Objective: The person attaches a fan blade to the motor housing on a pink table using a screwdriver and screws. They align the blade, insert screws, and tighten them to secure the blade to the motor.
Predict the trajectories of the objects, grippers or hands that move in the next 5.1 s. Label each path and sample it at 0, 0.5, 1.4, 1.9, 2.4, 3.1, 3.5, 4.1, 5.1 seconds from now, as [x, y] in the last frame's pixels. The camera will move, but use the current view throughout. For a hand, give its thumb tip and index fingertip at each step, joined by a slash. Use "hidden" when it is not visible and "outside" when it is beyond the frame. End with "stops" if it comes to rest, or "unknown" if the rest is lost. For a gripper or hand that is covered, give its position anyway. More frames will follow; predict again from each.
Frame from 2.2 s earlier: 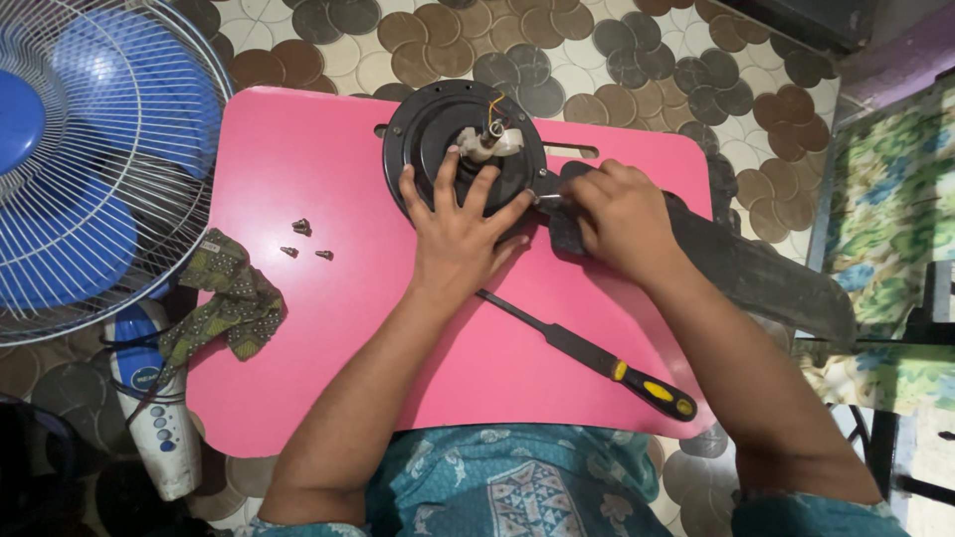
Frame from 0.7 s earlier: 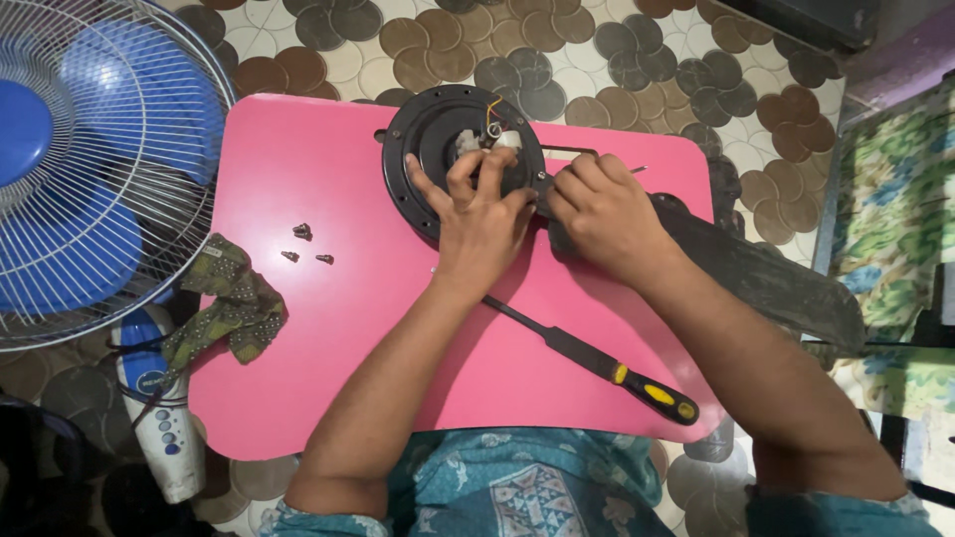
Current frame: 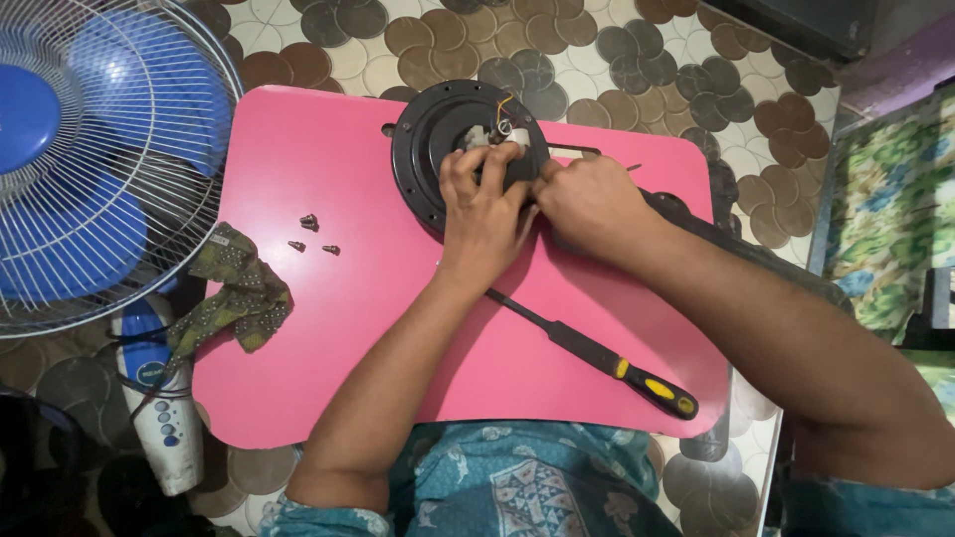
long flat tool with black and yellow handle: [586, 348] [586, 348] [586, 348] [586, 348] [663, 332] [761, 169] [755, 147] [755, 168] [683, 126]
thin metal screwdriver shaft: [592, 180] [551, 211] [474, 269] [410, 296] [393, 281] stops
left hand: [535, 209]/[525, 193] [529, 203]/[521, 195] [468, 212]/[475, 194] [408, 256]/[408, 232] [486, 229]/[486, 206] [532, 204]/[530, 197] [533, 205]/[530, 197] [533, 203]/[530, 193] [534, 205]/[530, 188]
right hand: [553, 207]/[556, 198] [557, 219]/[558, 206] [493, 280]/[489, 260] [456, 297]/[473, 266] [588, 282]/[590, 273] [622, 198]/[609, 185] [612, 195]/[602, 185] [609, 204]/[603, 197] [555, 200]/[567, 190]

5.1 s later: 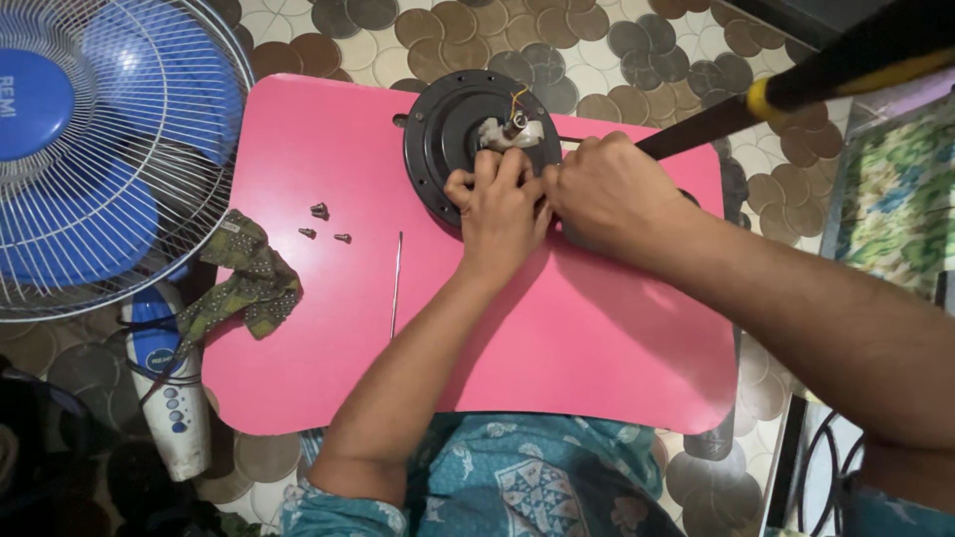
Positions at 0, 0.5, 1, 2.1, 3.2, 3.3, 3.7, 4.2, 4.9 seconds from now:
long flat tool with black and yellow handle: [709, 127] [719, 70] [710, 49] [717, 51] [775, 127] [768, 126] [739, 126] [740, 62] [719, 62]
left hand: [549, 204]/[545, 187] [767, 43]/[763, 9] [762, 35]/outside [717, 73]/[745, 8] [551, 190]/[556, 186] [552, 183]/[549, 185] [552, 180]/[544, 182] [735, 60]/outside [717, 106]/outside
right hand: [572, 199]/[584, 190] [571, 180]/[563, 163] [595, 174]/[617, 137] [598, 179]/[596, 144] [611, 174]/[612, 167] [607, 174]/[609, 169] [594, 172]/[601, 168] [599, 165]/[593, 153] [596, 169]/[581, 150]

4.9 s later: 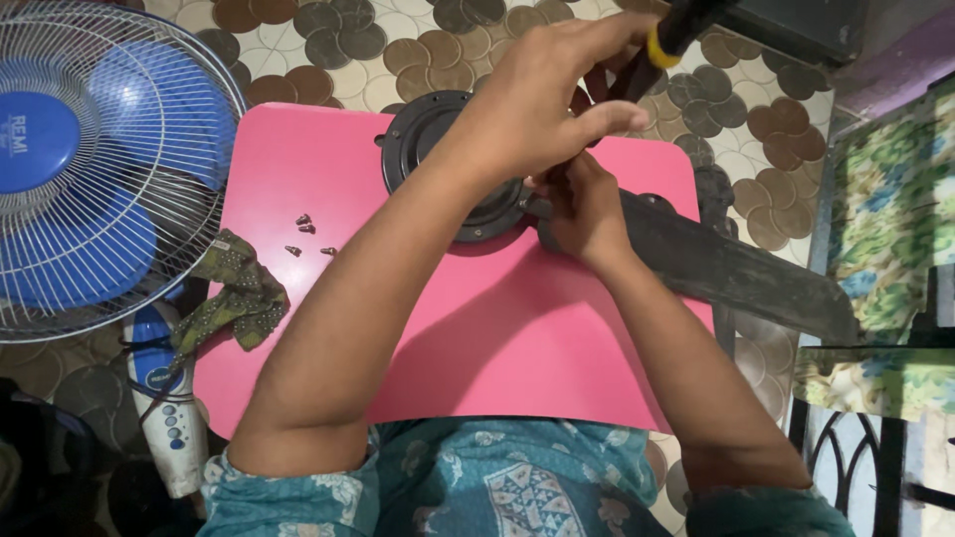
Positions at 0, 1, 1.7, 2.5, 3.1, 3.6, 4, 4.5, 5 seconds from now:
long flat tool with black and yellow handle: [633, 82] [715, 125] [701, 161] [671, 127] [661, 108] [635, 95] [636, 95] [665, 107] [661, 116]
left hand: [645, 121]/[652, 10] [517, 202]/[509, 202] [519, 208]/[514, 205] [515, 198]/[517, 198] [634, 152]/[676, 81] [623, 132]/[638, 66] [619, 147]/[635, 76] [641, 154]/[654, 92] [631, 145]/[664, 93]
right hand: [560, 184]/[544, 167] [582, 188]/[579, 178] [566, 196]/[566, 189] [556, 185]/[559, 183] [559, 191]/[552, 177] [549, 195]/[551, 179] [551, 198]/[541, 177] [545, 197]/[544, 185] [530, 200]/[534, 190]

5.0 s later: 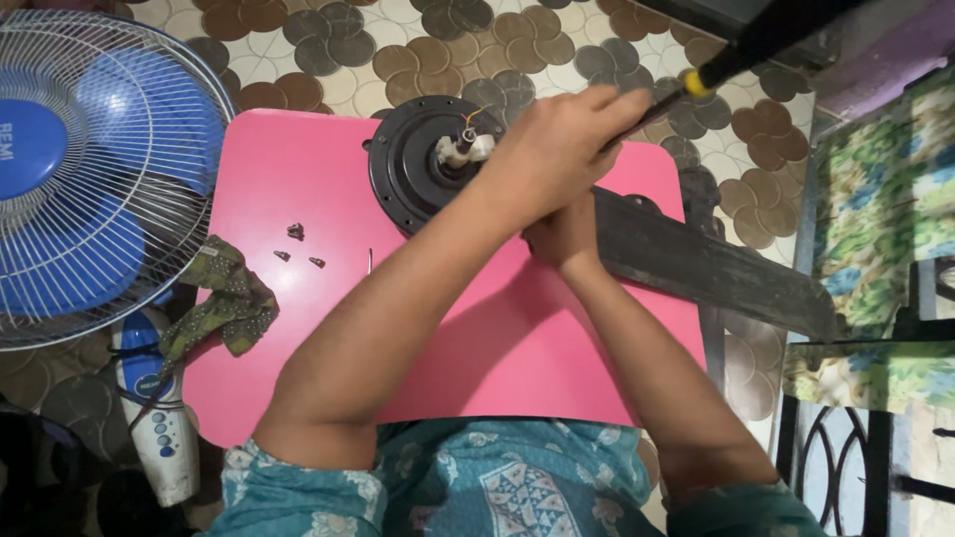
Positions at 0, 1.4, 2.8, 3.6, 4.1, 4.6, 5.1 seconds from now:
long flat tool with black and yellow handle: [649, 115] [644, 102] [625, 91] [646, 108] [658, 104] [618, 102] [600, 111]
left hand: [620, 143]/[651, 91] [601, 157]/[604, 108] [590, 145]/[600, 93] [584, 165]/[611, 106] [560, 170]/[565, 140] [509, 209]/[509, 203] [515, 212]/[501, 198]
right hand: [523, 199]/[527, 189] [536, 203]/[529, 189] [530, 189]/[548, 172] [537, 194]/[543, 181] [558, 190]/[551, 176] [600, 193]/[586, 205] [592, 197]/[579, 211]

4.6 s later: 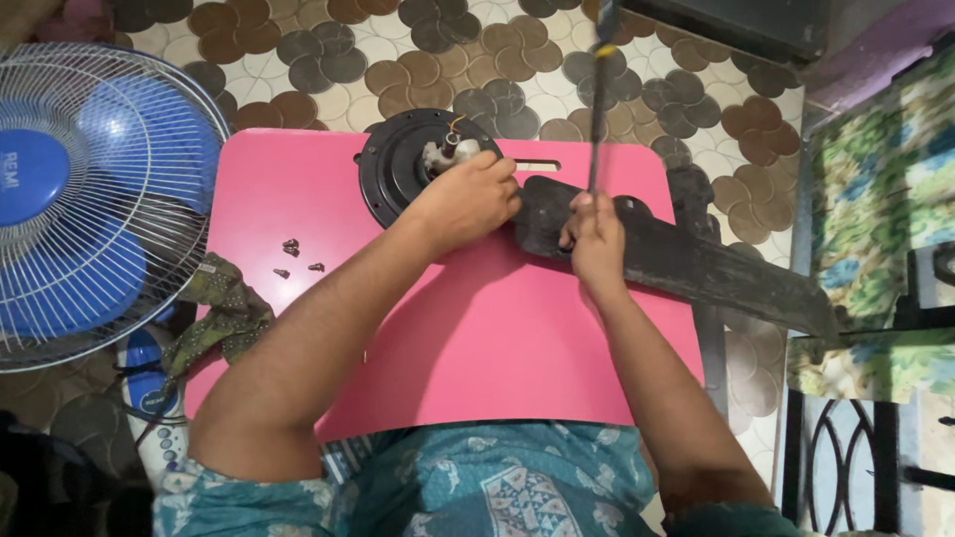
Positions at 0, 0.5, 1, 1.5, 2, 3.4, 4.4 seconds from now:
long flat tool with black and yellow handle: [598, 104] [582, 115] [585, 144] [664, 128] [560, 150] [642, 135] [712, 143]
left hand: [496, 214]/[496, 208] [503, 217]/[490, 203] [439, 192]/[441, 178] [500, 243]/[505, 189] [487, 244]/[505, 193] [485, 248]/[495, 204] [509, 242]/[504, 189]
right hand: [586, 195]/[573, 207] [578, 199]/[567, 213] [605, 246]/[596, 243] [599, 227]/[630, 229] [565, 272]/[599, 204] [548, 186]/[543, 185] [587, 184]/[588, 177]

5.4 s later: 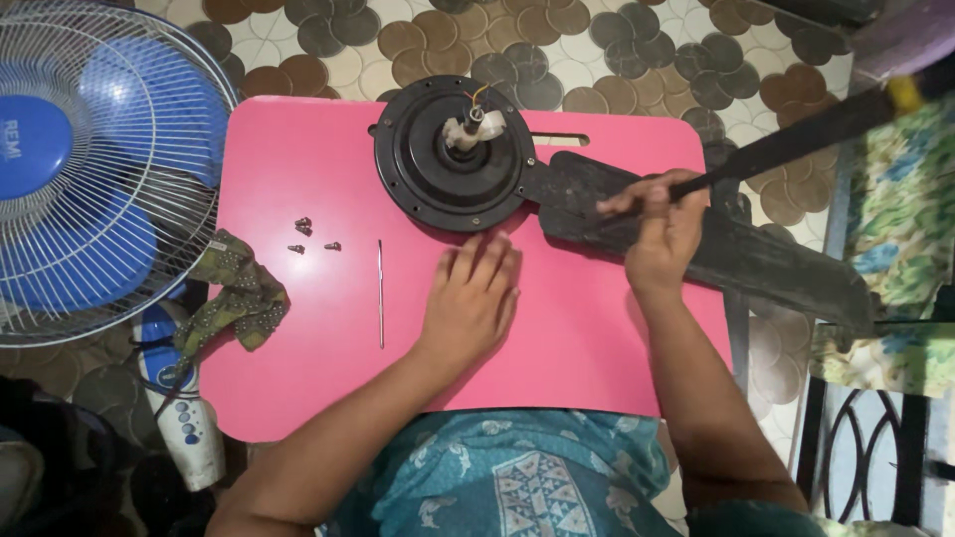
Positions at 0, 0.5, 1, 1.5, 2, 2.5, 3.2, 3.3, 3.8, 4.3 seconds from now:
long flat tool with black and yellow handle: [806, 137] [633, 107] [659, 102] [736, 148] [766, 170] [724, 155] [675, 149] [668, 149] [656, 123] [637, 91]
left hand: [517, 295]/[517, 248] [505, 273]/[504, 241] [504, 188]/[512, 153] [525, 188]/[539, 158] [514, 209]/[534, 154] [513, 200]/[535, 152] [504, 189]/[534, 138] [499, 167]/[534, 122] [853, 121]/[913, 43] outside/[890, 6]
right hand: [656, 187]/[655, 185] [610, 211]/[603, 213] [636, 196]/[611, 197] [629, 211]/[626, 204] [628, 189]/[638, 183] [601, 179]/[609, 171] [579, 180]/[581, 166] [573, 177]/[573, 169] [534, 170]/[553, 161] [531, 171]/[536, 159]

